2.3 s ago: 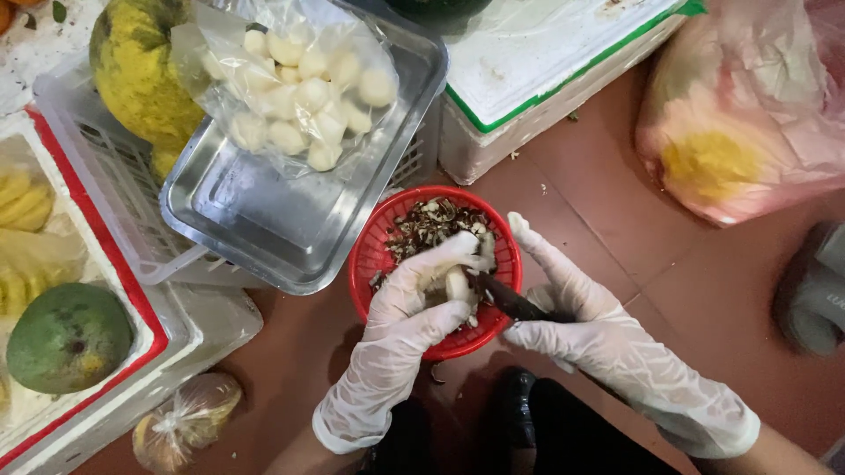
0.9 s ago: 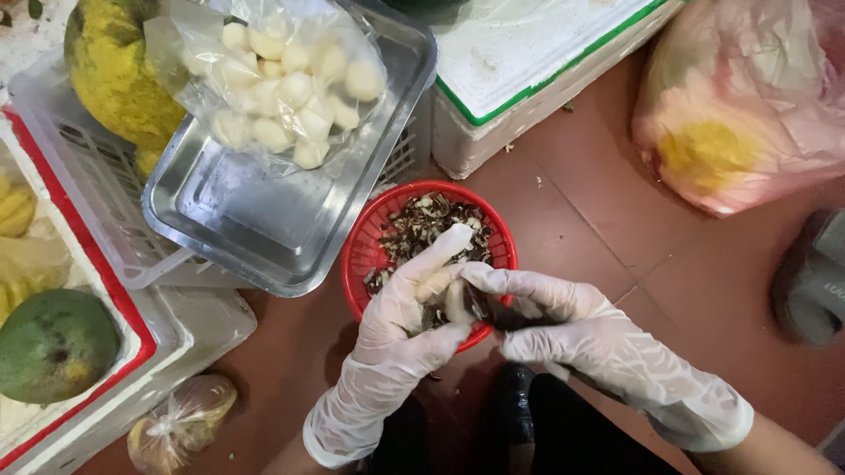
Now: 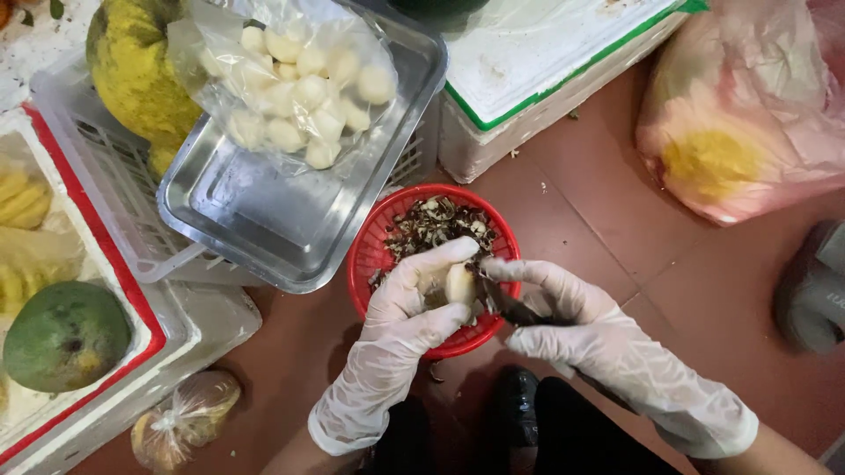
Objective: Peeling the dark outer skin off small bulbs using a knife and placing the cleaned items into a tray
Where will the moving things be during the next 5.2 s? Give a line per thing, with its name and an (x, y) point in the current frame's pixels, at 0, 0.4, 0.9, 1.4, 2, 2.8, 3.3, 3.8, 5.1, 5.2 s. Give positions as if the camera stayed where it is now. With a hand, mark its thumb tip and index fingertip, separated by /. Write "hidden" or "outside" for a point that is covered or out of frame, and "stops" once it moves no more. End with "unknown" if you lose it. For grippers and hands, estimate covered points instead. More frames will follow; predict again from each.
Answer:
dark-bladed knife: (541, 330) (536, 341) (535, 335) (557, 342) (537, 334) (567, 340) (545, 337) (544, 334) (535, 346) (536, 345)
small white peeled bulb: (459, 284) (466, 289) (470, 298) (473, 295) (457, 275) (462, 280) (461, 278) (466, 281) (455, 291) (455, 291)
left hand: (465, 311)/(467, 245) (475, 314)/(465, 265) (482, 323)/(468, 269) (487, 315)/(502, 262) (464, 298)/(462, 237) (473, 308)/(461, 242) (469, 282)/(450, 220) (477, 301)/(451, 219) (470, 316)/(460, 266) (469, 317)/(455, 271)
right hand: (508, 340)/(488, 271) (498, 371)/(477, 266) (507, 359)/(480, 285) (531, 328)/(488, 269) (500, 355)/(476, 270) (540, 309)/(495, 251) (503, 351)/(482, 241) (501, 346)/(477, 258) (493, 366)/(472, 281) (489, 365)/(469, 276)

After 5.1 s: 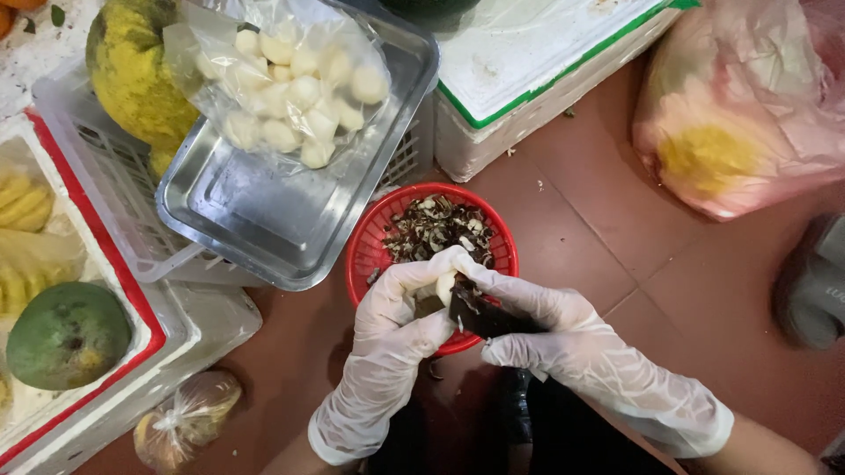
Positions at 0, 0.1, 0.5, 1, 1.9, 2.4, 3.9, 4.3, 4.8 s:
dark-bladed knife: (528, 338) (529, 336) (549, 360) (534, 347) (556, 353) (538, 345) (533, 330) (532, 330) (552, 353)
left hand: (464, 308)/(453, 259) (462, 309)/(448, 264) (462, 304)/(459, 279) (454, 293)/(454, 256) (454, 308)/(472, 264) (463, 300)/(468, 252) (454, 307)/(455, 263) (457, 311)/(451, 263) (469, 305)/(466, 258)
right hand: (487, 358)/(467, 275) (483, 356)/(463, 270) (515, 333)/(476, 270) (496, 356)/(469, 270) (524, 339)/(488, 290) (498, 354)/(474, 252) (501, 349)/(478, 275) (501, 340)/(479, 281) (511, 329)/(481, 284)

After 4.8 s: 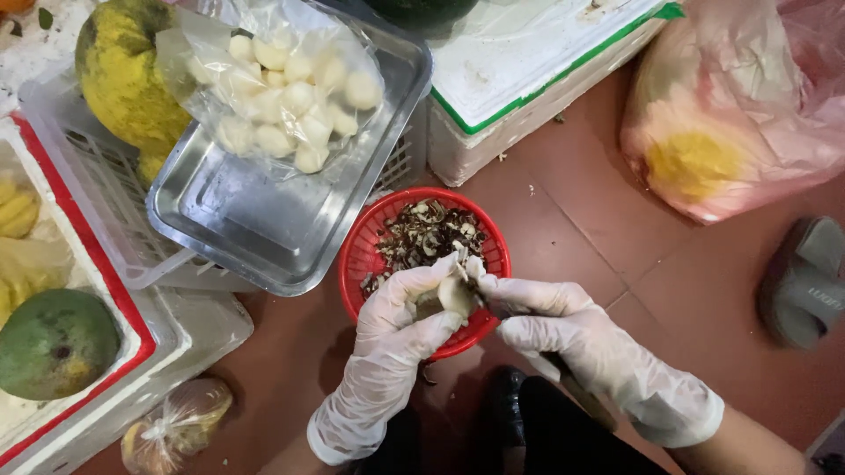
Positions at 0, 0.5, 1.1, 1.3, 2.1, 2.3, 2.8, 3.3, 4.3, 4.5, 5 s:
dark-bladed knife: (545, 354) (533, 332) (531, 327) (551, 349) (528, 329) (526, 329) (558, 336) (559, 357) (620, 393) (610, 393) (537, 385)
small white peeled bulb: (456, 294) (452, 284) (453, 294) (458, 293) (449, 282) (449, 286) (445, 274) (427, 289) outside outside hidden
left hand: (463, 307)/(461, 260) (455, 292)/(461, 252) (453, 320)/(451, 266) (455, 314)/(458, 257) (435, 296)/(449, 254) (439, 300)/(450, 262) (427, 283)/(440, 230) (408, 301)/(434, 251) outside/(362, 433) outside unknown
right hand: (505, 331)/(474, 287) (494, 347)/(464, 263) (493, 343)/(468, 273) (515, 328)/(472, 275) (492, 349)/(470, 272) (494, 345)/(473, 278) (521, 289)/(494, 224) (508, 301)/(486, 241) (577, 338)/(555, 275) (563, 338)/(544, 275) (471, 333)/(457, 275)

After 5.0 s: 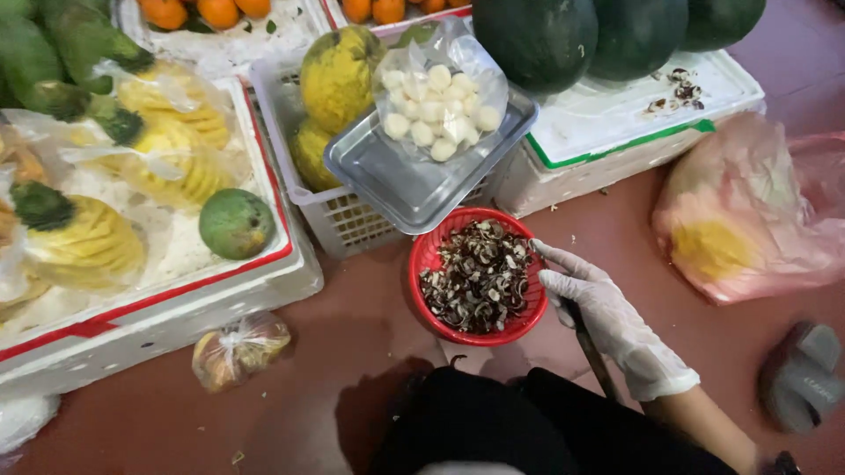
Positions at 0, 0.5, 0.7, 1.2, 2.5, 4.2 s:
dark-bladed knife: (581, 330) (595, 326) (621, 315) (610, 322) (606, 316) (593, 325)
right hand: (541, 277)/(532, 245) (596, 272)/(577, 260) (635, 262)/(609, 253) (611, 278)/(599, 295) (576, 276)/(547, 245) (558, 269)/(539, 231)

